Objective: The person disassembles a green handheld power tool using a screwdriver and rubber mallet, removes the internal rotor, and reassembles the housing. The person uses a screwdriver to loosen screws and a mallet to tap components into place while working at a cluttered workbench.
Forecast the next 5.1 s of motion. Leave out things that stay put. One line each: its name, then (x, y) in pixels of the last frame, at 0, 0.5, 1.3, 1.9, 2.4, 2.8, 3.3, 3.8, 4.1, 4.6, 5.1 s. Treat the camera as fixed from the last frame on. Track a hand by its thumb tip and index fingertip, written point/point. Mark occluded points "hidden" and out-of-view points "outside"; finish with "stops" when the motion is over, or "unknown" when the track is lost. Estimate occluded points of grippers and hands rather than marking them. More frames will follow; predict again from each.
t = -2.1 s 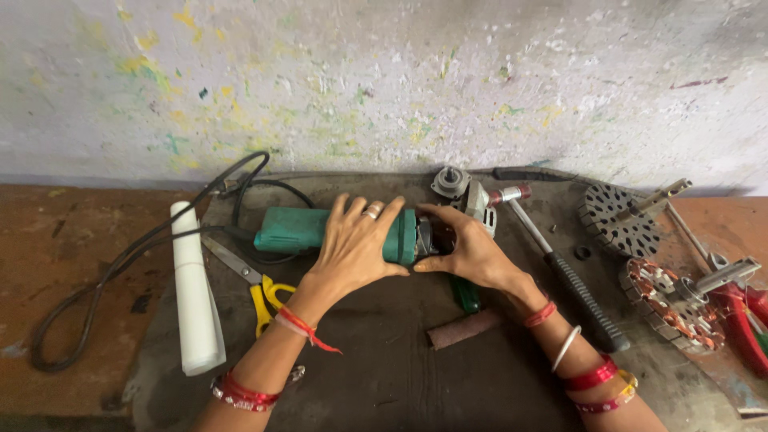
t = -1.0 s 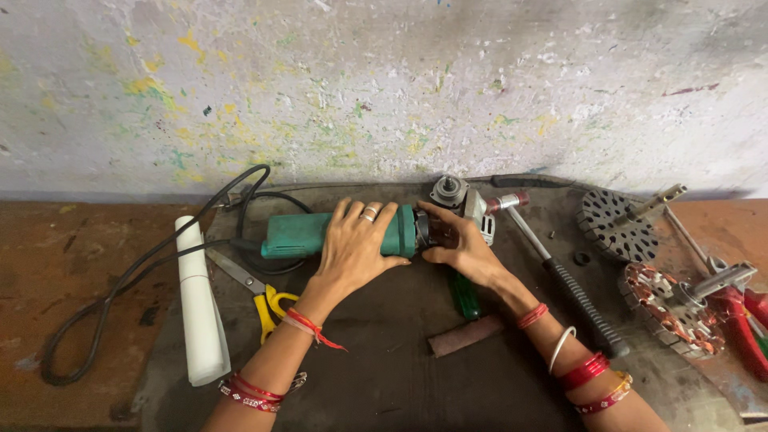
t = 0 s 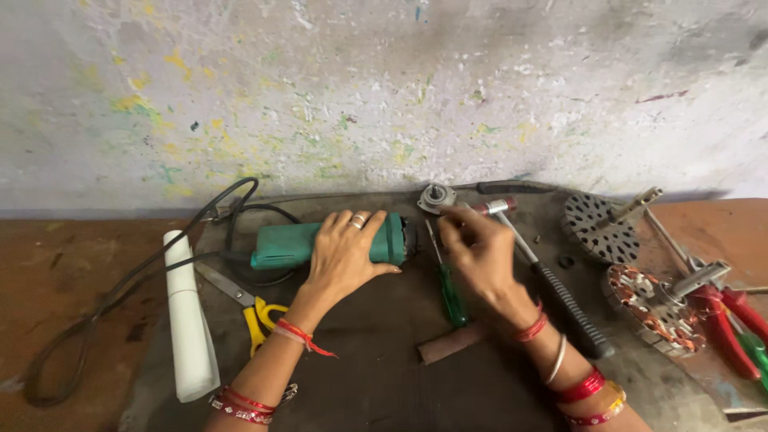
silver metal gear housing: (464, 225) (460, 227) (478, 254) stops
black plastic baffle ring: (409, 238) (409, 239) (409, 246) (401, 242) (400, 241) (400, 241) (396, 243) (397, 240) (405, 244) (415, 220) (416, 225)
green-handled screwdriver: (444, 276) (444, 276) (447, 287) (475, 213) (474, 209) (480, 208) (441, 267) (415, 271) stops
left hand: (398, 271)/(383, 212) (393, 272)/(381, 213) (412, 276)/(387, 203) (413, 262)/(406, 214) (414, 263)/(402, 201) (413, 261)/(406, 212) (411, 264)/(406, 210) (401, 273)/(387, 205) (402, 274)/(389, 211) (400, 274)/(391, 214) (394, 275)/(389, 212)
right hand: (449, 227)/(449, 211) (454, 253)/(459, 191) (433, 264)/(459, 248) (511, 193)/(505, 196) (489, 198)/(501, 193) (494, 198)/(504, 196) (447, 231)/(462, 193) (425, 262)/(421, 210) (408, 270)/(407, 216) (425, 241)/(439, 186) (506, 287)/(491, 211)

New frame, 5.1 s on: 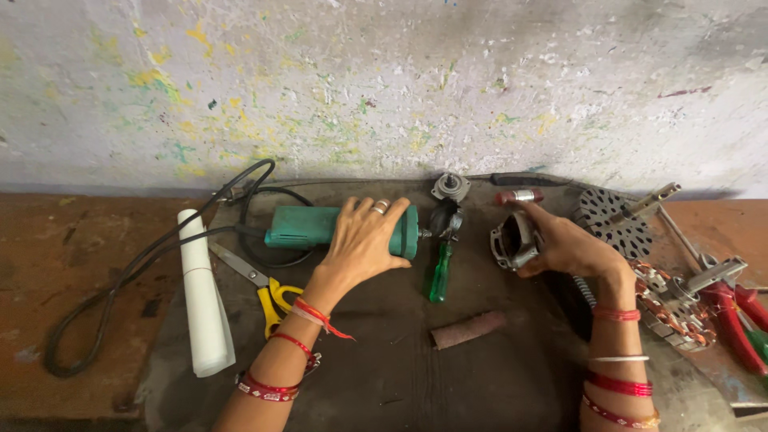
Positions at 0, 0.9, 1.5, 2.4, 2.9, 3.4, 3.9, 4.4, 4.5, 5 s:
silver metal gear housing: (515, 241) (462, 215) (494, 196) (444, 204) (439, 215) (436, 226) (437, 223) (439, 225) (441, 223) (434, 225)
left hand: (407, 263)/(403, 199) (405, 264)/(398, 202) (405, 262)/(398, 202) (416, 250)/(398, 188) (416, 254)/(401, 192) (405, 260)/(400, 198) (427, 263)/(416, 188) (422, 261)/(413, 196) (418, 267)/(412, 187) (418, 260)/(411, 193)
right hand: (520, 276)/(507, 199) (482, 230)/(456, 193) (536, 184)/(501, 169) (465, 220)/(465, 182) (437, 245)/(453, 193) (428, 254)/(439, 205) (427, 252)/(445, 192) (428, 255)/(441, 201) (427, 253)/(441, 200) (471, 223)/(484, 213)

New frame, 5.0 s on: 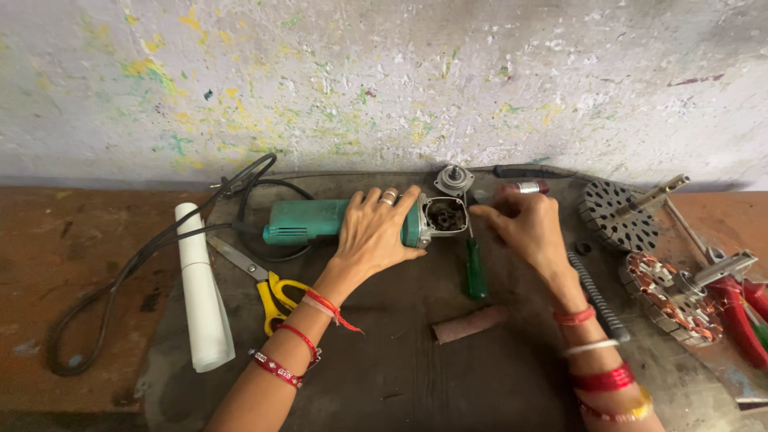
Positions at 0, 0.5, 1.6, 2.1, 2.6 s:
black plastic baffle ring: (484, 202) (484, 202) (490, 212) (552, 201) hidden
green-handled screwdriver: (472, 246) (484, 244) (523, 216) (587, 195) (542, 192)
right hand: (476, 217)/(489, 207) (478, 233)/(479, 220) (509, 211)/(523, 200) (581, 178)/(588, 189) (541, 173)/(522, 186)

